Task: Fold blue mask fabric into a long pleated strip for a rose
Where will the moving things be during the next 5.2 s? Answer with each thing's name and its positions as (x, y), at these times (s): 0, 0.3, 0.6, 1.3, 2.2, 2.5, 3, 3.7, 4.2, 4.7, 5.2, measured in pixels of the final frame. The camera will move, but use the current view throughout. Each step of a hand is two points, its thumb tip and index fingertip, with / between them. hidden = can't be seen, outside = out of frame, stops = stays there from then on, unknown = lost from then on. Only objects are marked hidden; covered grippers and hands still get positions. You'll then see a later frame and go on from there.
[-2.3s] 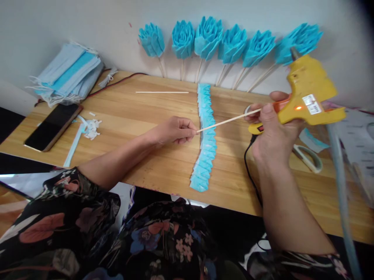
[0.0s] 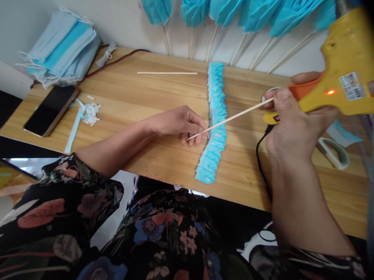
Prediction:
yellow hot glue gun: (342, 76) (342, 77) (342, 77) (342, 76) (343, 75) (343, 75) (342, 76) (311, 80) (305, 79) (291, 81) (302, 84)
thin wooden skewer: (231, 119) (232, 120) (231, 119) (231, 120) (232, 119) (231, 119) (228, 117) (233, 112) (216, 120) (205, 129) (210, 127)
left hand: (207, 136)/(207, 140) (207, 137)/(208, 142) (212, 134)/(207, 139) (211, 136)/(206, 142) (211, 132)/(205, 140) (210, 134)/(204, 141) (210, 126)/(203, 132) (271, 142)/(269, 145) outside outside (272, 185)/(284, 199)
right hand: (279, 92)/(295, 86) (279, 92)/(296, 90) (280, 91)/(297, 86) (280, 90)/(299, 83) (278, 92)/(300, 82) (280, 91)/(300, 83) (279, 90)/(299, 82) (269, 89)/(280, 85) (267, 88)/(278, 84) (252, 92)/(256, 87) (264, 91)/(273, 87)

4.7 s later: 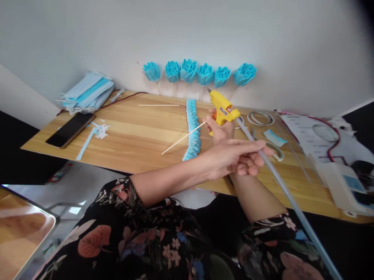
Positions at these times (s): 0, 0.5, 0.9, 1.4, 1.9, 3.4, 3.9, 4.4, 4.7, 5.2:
yellow hot glue gun: (223, 108) (227, 109) (238, 106) (236, 106) (247, 103) (238, 108) (234, 107) (236, 107) stops
thin wooden skewer: (185, 138) (187, 136) (195, 133) (199, 121) (201, 117) (196, 131) (194, 132) (196, 132) stops
left hand: (268, 141)/(276, 154) (213, 155)/(220, 161) (187, 121)/(192, 121) (204, 122)/(202, 125) (182, 123)/(181, 126) (187, 137)/(182, 144) (184, 142)/(186, 145) stops
right hand: (205, 114)/(210, 111) (210, 113)/(217, 111) (218, 109)/(227, 109) (216, 111)/(224, 109) (226, 109)/(235, 107) (217, 112)/(227, 110) (215, 114)/(223, 111) (216, 114)/(224, 109) stops

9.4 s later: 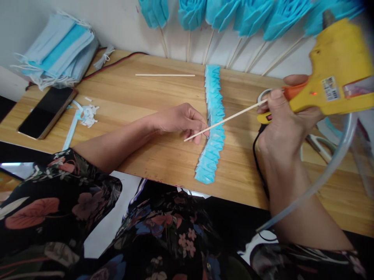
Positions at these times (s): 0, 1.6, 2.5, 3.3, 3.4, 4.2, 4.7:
yellow hot glue gun: (326, 79) (329, 78) (327, 78) (312, 80) (309, 82) (319, 83) (299, 83)
thin wooden skewer: (226, 120) (229, 116) (227, 112) (218, 89) (218, 92) (225, 96) (210, 77)
left hand: (209, 130)/(207, 138) (214, 126)/(202, 134) (185, 91)/(185, 99) (98, 187)/(108, 188) (97, 187)/(103, 191) (172, 116)/(176, 105) (178, 57)/(176, 72)
right hand: (275, 91)/(291, 84) (281, 90)/(299, 85) (276, 87)/(289, 82) (266, 87)/(280, 85) (266, 87)/(279, 86) (273, 86)/(290, 80) (253, 94)/(265, 85)

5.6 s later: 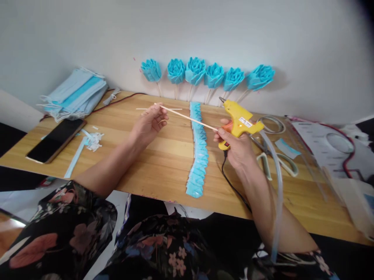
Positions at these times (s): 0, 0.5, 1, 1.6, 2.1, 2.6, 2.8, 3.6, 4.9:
yellow hot glue gun: (239, 121) (240, 121) (259, 117) (255, 118) stops
thin wooden skewer: (188, 117) (153, 81) (192, 125) (200, 134) stops
left hand: (162, 102)/(166, 108) (161, 75)/(169, 86) (206, 126)/(206, 129) (202, 136)/(207, 135) (204, 137)/(205, 138) (204, 138)/(207, 138) (204, 139)/(207, 138) (204, 138)/(206, 138) (210, 137)/(207, 137)
right hand: (218, 129)/(223, 122) (223, 127)/(223, 123) (233, 124)/(236, 115) (226, 125)/(236, 117) (224, 128)/(230, 125) (226, 127)/(233, 120) (225, 127)/(232, 120) (224, 128)/(232, 124) (224, 128)/(231, 124)

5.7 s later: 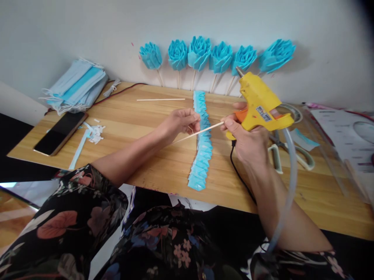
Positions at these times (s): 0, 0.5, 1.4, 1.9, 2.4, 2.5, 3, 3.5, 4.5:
yellow hot glue gun: (258, 107) (265, 103) (269, 104) (274, 102) (265, 104) (264, 105) (256, 104) (243, 109) (259, 106)
thin wooden skewer: (199, 132) (197, 132) (208, 127) (210, 129) (208, 135) (207, 137) (206, 150) (209, 160) (203, 135)
left hand: (204, 115)/(197, 124) (97, 148)/(89, 177) (139, 152)/(139, 148) (153, 126)/(155, 134) (200, 129)/(201, 131) (200, 128)/(199, 131) (205, 132)/(197, 135) (206, 137)/(200, 136) (206, 143)/(209, 134)
right hand: (223, 118)/(232, 111) (233, 115)/(242, 103) (239, 111)/(249, 104) (244, 106)/(252, 105) (240, 110)/(246, 106) (238, 111)/(245, 106) (234, 115)/(238, 111) (224, 125)/(226, 112) (238, 111)/(239, 106)

